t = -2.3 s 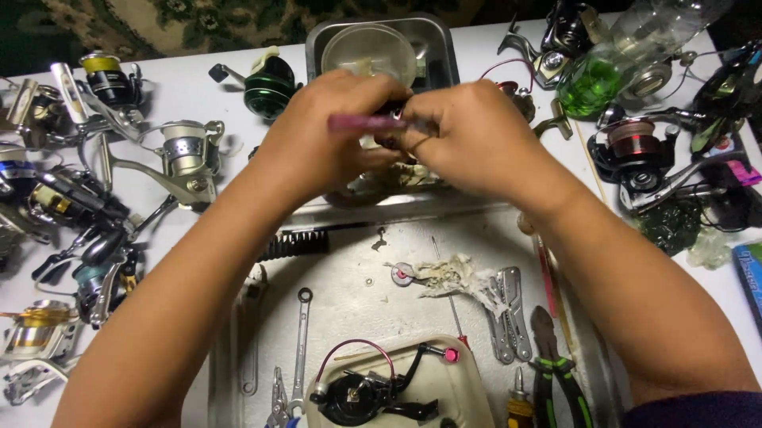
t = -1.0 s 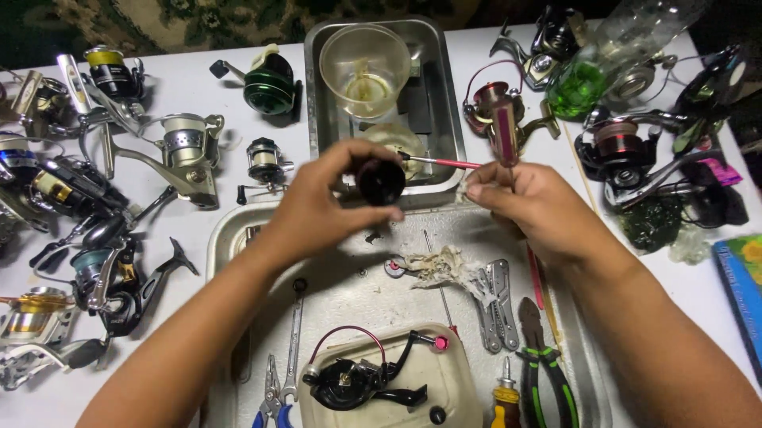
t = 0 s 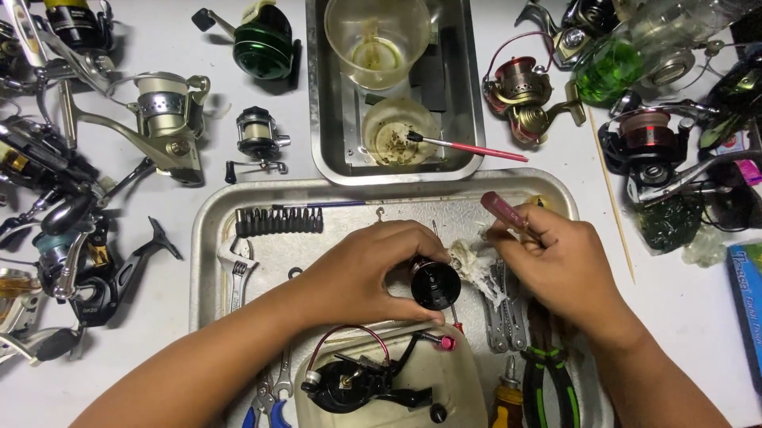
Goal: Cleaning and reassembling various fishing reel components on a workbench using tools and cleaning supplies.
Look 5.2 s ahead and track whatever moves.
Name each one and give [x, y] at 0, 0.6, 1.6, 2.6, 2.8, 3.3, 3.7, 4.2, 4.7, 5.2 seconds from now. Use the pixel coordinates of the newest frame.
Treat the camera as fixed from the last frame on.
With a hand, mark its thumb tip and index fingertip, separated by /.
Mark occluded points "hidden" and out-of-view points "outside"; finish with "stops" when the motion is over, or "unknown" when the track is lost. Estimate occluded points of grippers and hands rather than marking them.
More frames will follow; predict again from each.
black and magenta reel spool: [433, 283] [434, 279] [426, 266] [426, 271] [426, 271] [421, 276] [423, 280] [389, 227] [346, 180] [374, 212]
pink-handled screwdriver: [514, 221] [517, 242] [433, 313] [430, 315] [429, 318] [424, 311] [417, 314] [504, 265] [495, 231] [477, 244]
small white tissue wad: [486, 233] hidden [422, 271] [444, 266] [445, 269] [472, 264] [492, 261] [513, 257] [525, 243] hidden
left hand: [440, 324]/[439, 265] [439, 317]/[439, 266] [436, 294]/[437, 245] [424, 310]/[436, 253] [424, 310]/[436, 253] [415, 302]/[438, 261] [418, 305]/[440, 270] [400, 266]/[398, 205] [343, 201]/[347, 146] [360, 247]/[371, 184]
right hand: [495, 241]/[494, 236] [494, 260]/[488, 248] [445, 289]/[433, 272] [475, 271]/[451, 279] [466, 263]/[454, 278] [478, 286]/[433, 273] [466, 288]/[450, 285] [522, 277]/[530, 270] [530, 265]/[505, 238] [505, 265]/[499, 256]

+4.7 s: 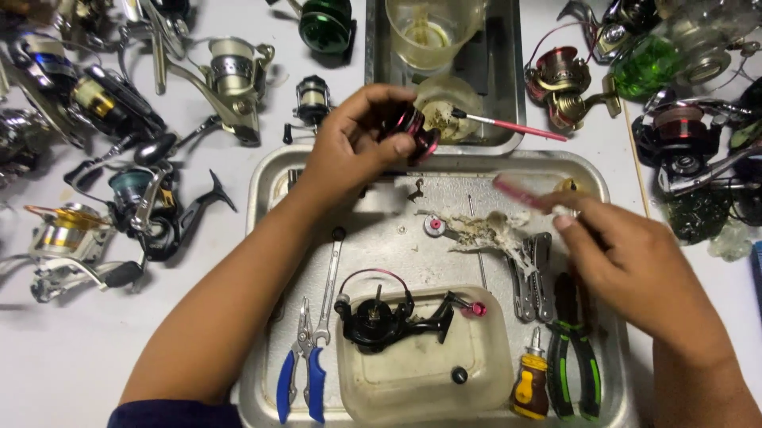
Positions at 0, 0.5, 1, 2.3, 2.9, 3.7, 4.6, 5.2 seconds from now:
black and magenta reel spool: [411, 131] [431, 164] [412, 148] [437, 179] [439, 178] [440, 182] [442, 182] [440, 189]
pink-handled screwdriver: [533, 200] [512, 216] [511, 216] [642, 119] [571, 183] [568, 175] [554, 132] [566, 148]
left hand: [412, 145]/[411, 103] [419, 192]/[428, 141] [410, 149]/[438, 136] [437, 180]/[472, 152] [438, 177]/[469, 152] [442, 186]/[464, 163] [451, 182]/[468, 170] [451, 188]/[463, 180]
right hand: [566, 231]/[542, 207] [538, 236]/[533, 229] [537, 237]/[537, 229] [540, 158]/[554, 141] [489, 189]/[544, 147] [479, 174]/[507, 172] [501, 158]/[516, 147] [507, 167]/[528, 160]

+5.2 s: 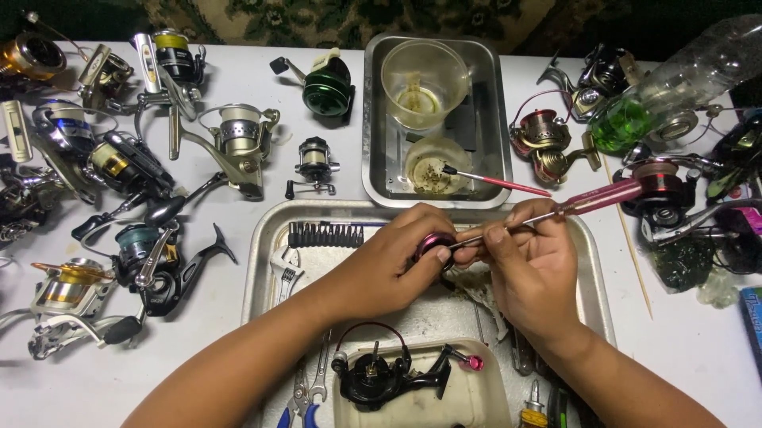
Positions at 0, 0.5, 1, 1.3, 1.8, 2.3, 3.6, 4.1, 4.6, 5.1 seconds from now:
black and magenta reel spool: [435, 250] [435, 265] [436, 251] [434, 251] [434, 256] [435, 254] [438, 263] [430, 250] [425, 245] [410, 261]
pink-handled screwdriver: [549, 214] [551, 225] [558, 305] [568, 330] [546, 308] [548, 306] [560, 227] [563, 215] [583, 207] [435, 240]
left hand: [444, 250]/[456, 241] [453, 271]/[448, 261] [436, 256]/[456, 248] [436, 258]/[457, 246] [435, 266]/[450, 253] [433, 256]/[450, 250] [448, 269]/[454, 262] [450, 251]/[449, 255] [421, 235]/[444, 256] [405, 241]/[435, 246]
right hand: [496, 230]/[515, 223] [489, 249]/[511, 243] [478, 277]/[502, 281] [482, 289]/[508, 296] [469, 278]/[496, 281] [470, 278]/[499, 286] [499, 246]/[516, 241] [501, 235]/[517, 232] [533, 219]/[513, 218] [426, 256]/[435, 256]

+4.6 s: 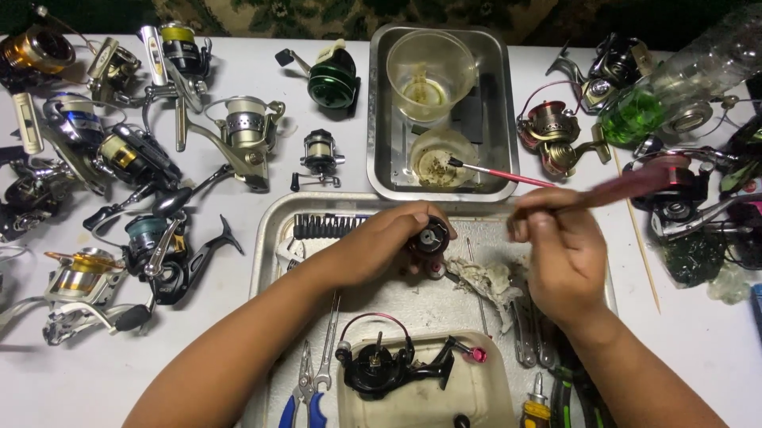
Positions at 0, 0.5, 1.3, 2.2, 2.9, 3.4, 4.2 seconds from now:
black and magenta reel spool: [429, 237] [413, 252] [313, 193] [314, 198] [334, 211] [338, 214] [340, 214]
pink-handled screwdriver: [589, 199] [433, 272] [374, 255] [631, 308] [601, 374] [601, 324] [622, 300]
crumpled dirty tissue: [488, 285] [488, 285] hidden [592, 339] [531, 396] stops
left hand: [424, 227]/[447, 248] [408, 232]/[439, 238] [296, 189]/[317, 166] [299, 193]/[312, 167] [318, 207]/[337, 179] [322, 208]/[343, 180] [324, 209]/[345, 181]
right hand: [538, 211]/[517, 209] [429, 247]/[438, 247] [411, 256]/[415, 254] [607, 332]/[609, 301] [572, 387]/[564, 344] [610, 340]/[595, 307] [643, 304]/[644, 292]

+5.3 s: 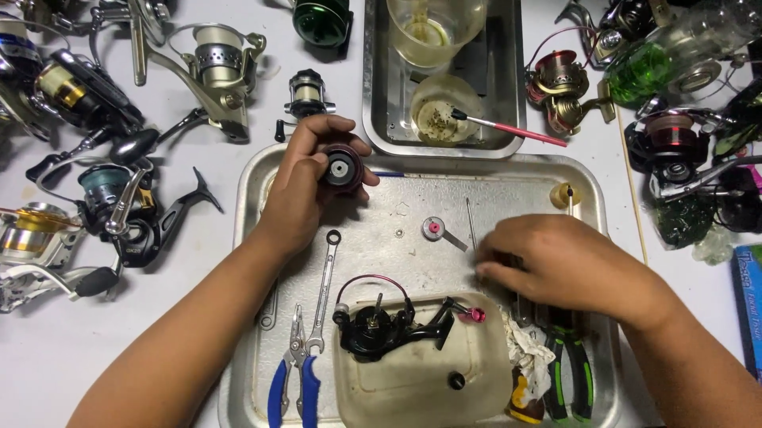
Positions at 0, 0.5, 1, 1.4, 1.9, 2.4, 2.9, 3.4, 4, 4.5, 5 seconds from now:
black and magenta reel spool: [341, 168] [339, 169] [346, 172] [347, 172] [349, 174] [354, 178] [410, 193] [391, 185] [408, 188] [422, 197] [439, 208]
silver and pink drag knob: [433, 228] [435, 228] [495, 202] [504, 228] [481, 335] [474, 347] stops
left hand: [322, 159]/[347, 129] [321, 161]/[343, 128] [326, 165]/[350, 130] [328, 166]/[352, 130] [332, 165]/[354, 131] [337, 172]/[363, 138] [406, 187]/[413, 128] [402, 188]/[390, 135] [419, 217]/[420, 153] [432, 224]/[445, 184] [414, 225]/[433, 197]
right hand: [481, 272]/[479, 265] [437, 241]/[436, 219] [496, 218]/[498, 186] [510, 245]/[492, 213] [487, 357]/[472, 332] [468, 367]/[462, 340] [453, 204]/[456, 193] [411, 218]/[407, 160] [436, 180]/[408, 178] [435, 177]/[402, 167] [452, 161]/[399, 171]

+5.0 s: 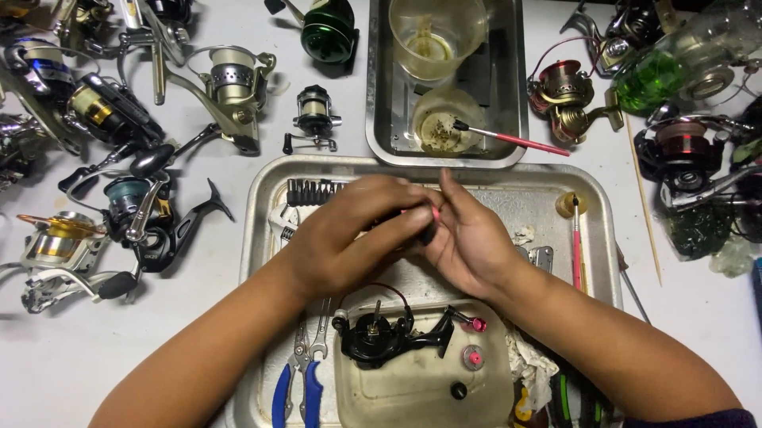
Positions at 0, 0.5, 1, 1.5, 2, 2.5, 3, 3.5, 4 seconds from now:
black and magenta reel spool: [429, 219] [429, 202] [423, 213] [418, 222] [419, 231] [437, 206] [464, 195] [372, 174] [384, 189]
left hand: [406, 235]/[422, 208] [418, 216]/[440, 211] [439, 215]/[450, 200] [428, 233]/[441, 223] [427, 248]/[434, 239] [429, 241]/[437, 219] [456, 234]/[457, 229] [352, 151]/[368, 164] [378, 174]/[394, 168]
right hand: [447, 172]/[396, 182] [457, 162]/[393, 186] [460, 160]/[381, 186] [454, 161]/[383, 182] [454, 166]/[387, 191] [460, 153]/[387, 203] [488, 149]/[414, 164] [499, 192]/[488, 180] [569, 234]/[544, 215]

